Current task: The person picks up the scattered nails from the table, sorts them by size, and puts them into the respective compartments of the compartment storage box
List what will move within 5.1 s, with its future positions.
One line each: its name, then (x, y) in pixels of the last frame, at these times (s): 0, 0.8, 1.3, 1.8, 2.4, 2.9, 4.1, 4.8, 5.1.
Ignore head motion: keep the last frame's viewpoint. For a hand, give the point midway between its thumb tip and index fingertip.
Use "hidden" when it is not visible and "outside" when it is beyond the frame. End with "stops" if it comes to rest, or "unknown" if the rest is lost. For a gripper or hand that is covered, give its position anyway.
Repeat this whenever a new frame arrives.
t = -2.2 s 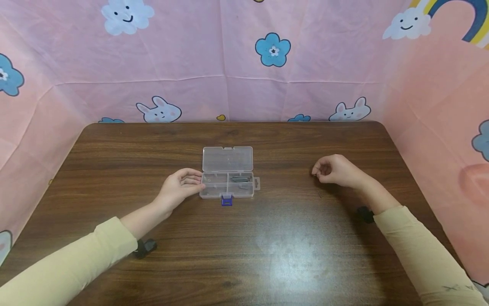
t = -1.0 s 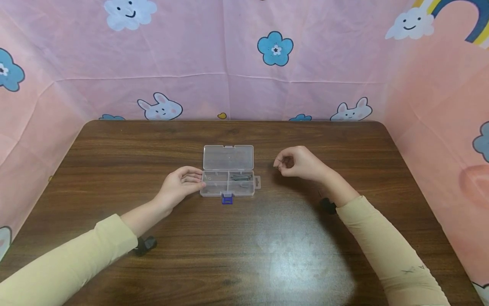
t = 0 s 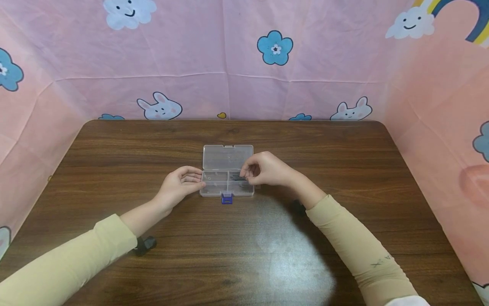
right hand: (239, 178) (232, 182) (235, 182) (257, 174) (289, 171) (305, 172) (310, 191) stops

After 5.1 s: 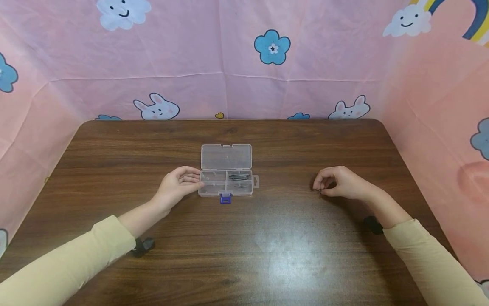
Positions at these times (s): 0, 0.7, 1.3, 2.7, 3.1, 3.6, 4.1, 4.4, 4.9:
small metal nail: (318, 192) (319, 195) (320, 198) (316, 197) (314, 190) (304, 182) (289, 177) (279, 176) (259, 176)
right hand: (311, 191) (315, 189) (311, 195) (308, 194) (307, 189) (297, 183) (282, 176) (272, 175) (252, 174)

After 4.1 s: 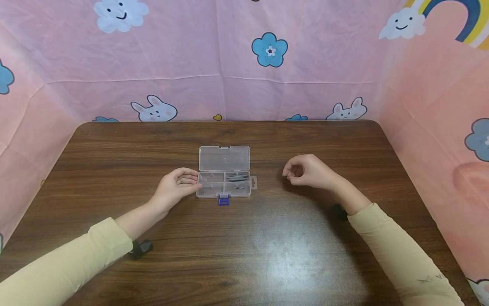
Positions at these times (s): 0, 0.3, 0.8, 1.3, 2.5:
small metal nail: (287, 178) (277, 178) (257, 178) (240, 181) (236, 189)
right hand: (280, 178) (270, 176) (250, 176) (234, 181) (229, 187)

